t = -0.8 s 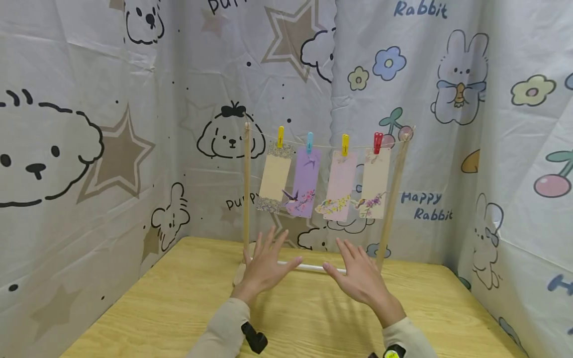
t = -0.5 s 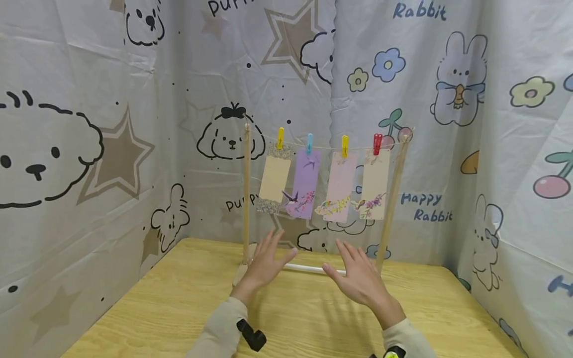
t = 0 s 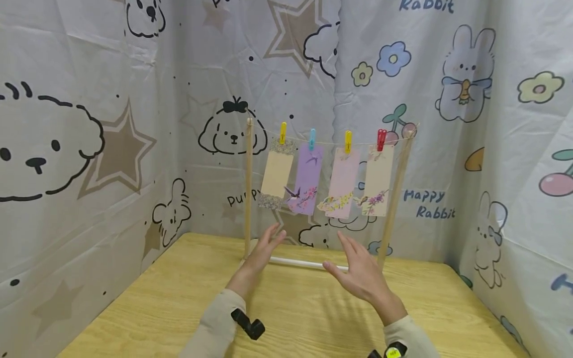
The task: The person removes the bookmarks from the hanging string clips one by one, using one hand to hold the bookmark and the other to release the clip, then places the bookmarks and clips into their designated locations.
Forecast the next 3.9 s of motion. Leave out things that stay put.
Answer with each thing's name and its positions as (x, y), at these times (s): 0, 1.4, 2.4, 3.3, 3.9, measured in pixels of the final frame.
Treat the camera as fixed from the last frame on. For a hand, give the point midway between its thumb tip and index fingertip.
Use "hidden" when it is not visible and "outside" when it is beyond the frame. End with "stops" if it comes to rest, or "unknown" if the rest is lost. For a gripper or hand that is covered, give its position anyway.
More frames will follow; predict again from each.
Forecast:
left hand: (281, 225) (272, 222) (269, 215) (267, 210) (262, 203)
right hand: (329, 245) (324, 238) (319, 233) stops

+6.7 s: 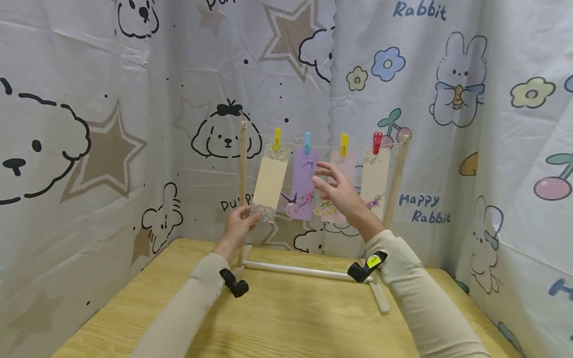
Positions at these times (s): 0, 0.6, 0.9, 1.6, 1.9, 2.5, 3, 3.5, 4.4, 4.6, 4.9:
right hand: (314, 171) (305, 163) (295, 157) (282, 138) (277, 134) (279, 130) (273, 133) (274, 136) (280, 134) (282, 133) (285, 133)

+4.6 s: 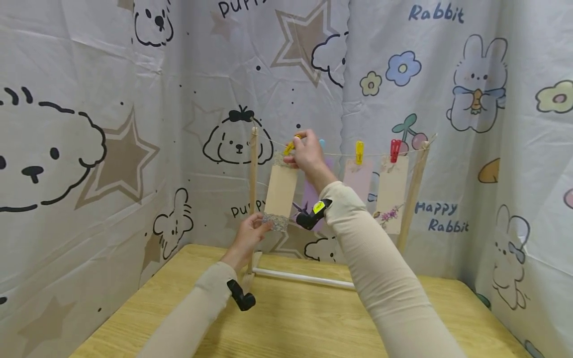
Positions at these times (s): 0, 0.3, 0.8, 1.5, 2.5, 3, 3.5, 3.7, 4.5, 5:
cream bookmark with gray patterned ends: (281, 191) (281, 191) (280, 192) (281, 193) (278, 196) (277, 199) (279, 202) (277, 203) (275, 208) (275, 215)
yellow clothespin: (290, 147) (293, 144) (295, 141) (298, 136) (298, 142) (297, 147) (297, 154) (298, 157) (303, 169) (304, 177)
left hand: (272, 219) (271, 220) (270, 222) (270, 223) (268, 226) (268, 228) (268, 231) (267, 233) (265, 238) (264, 244)
right hand: (294, 139) (298, 138) (300, 136) (305, 131) (301, 135) (300, 141) (300, 147) (301, 150) (306, 162) (306, 170)

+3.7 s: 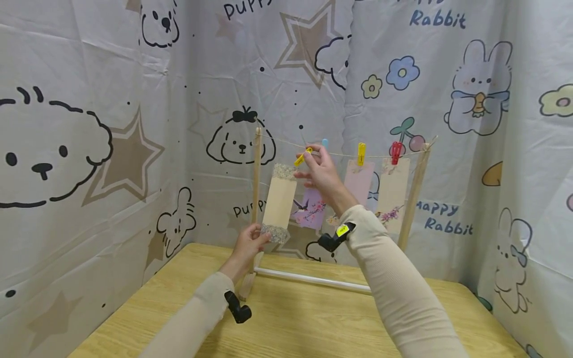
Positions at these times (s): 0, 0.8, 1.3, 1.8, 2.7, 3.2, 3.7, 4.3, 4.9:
cream bookmark with gray patterned ends: (279, 203) (277, 208) (277, 214) (273, 220) (269, 232) (268, 236) (269, 242) (267, 250) (266, 257)
yellow clothespin: (301, 158) (306, 169) (306, 178) (308, 185) (315, 198) (316, 207) (322, 216) (335, 241) (348, 266)
left hand: (269, 232) (267, 237) (266, 243) (263, 248) (260, 259) (259, 264) (259, 270) (256, 277) (254, 280)
right hand: (304, 151) (308, 163) (308, 171) (309, 178) (316, 190) (316, 198) (321, 206) (335, 229) (349, 253)

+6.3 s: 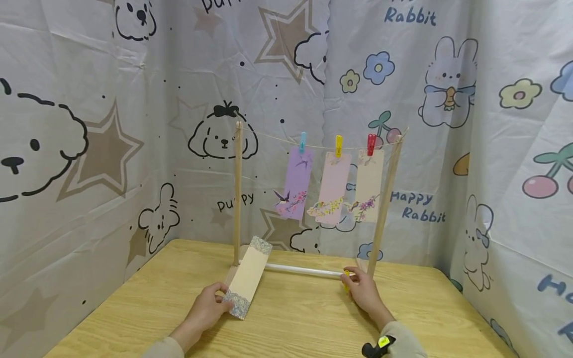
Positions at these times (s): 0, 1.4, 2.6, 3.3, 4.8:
cream bookmark with gray patterned ends: (248, 275) (244, 296) stops
left hand: (233, 297) (237, 303) (237, 307) stops
right hand: (340, 270) (336, 279) stops

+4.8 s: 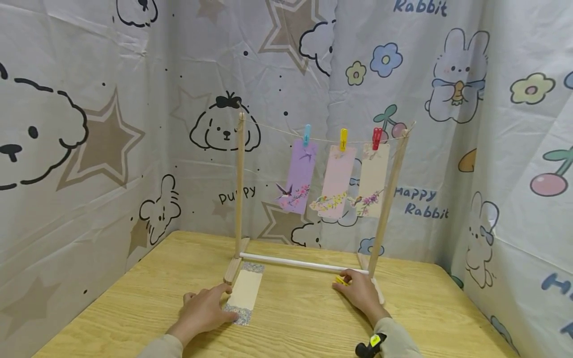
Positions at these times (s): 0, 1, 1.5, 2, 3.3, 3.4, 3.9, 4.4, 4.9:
left hand: (237, 301) (237, 300) (237, 300) (237, 300) (236, 293) (236, 292) (242, 285) (250, 274) (255, 261)
right hand: (334, 277) (334, 277) (334, 277) (334, 277) (335, 274) (336, 273) (340, 268) (342, 251) (345, 239)

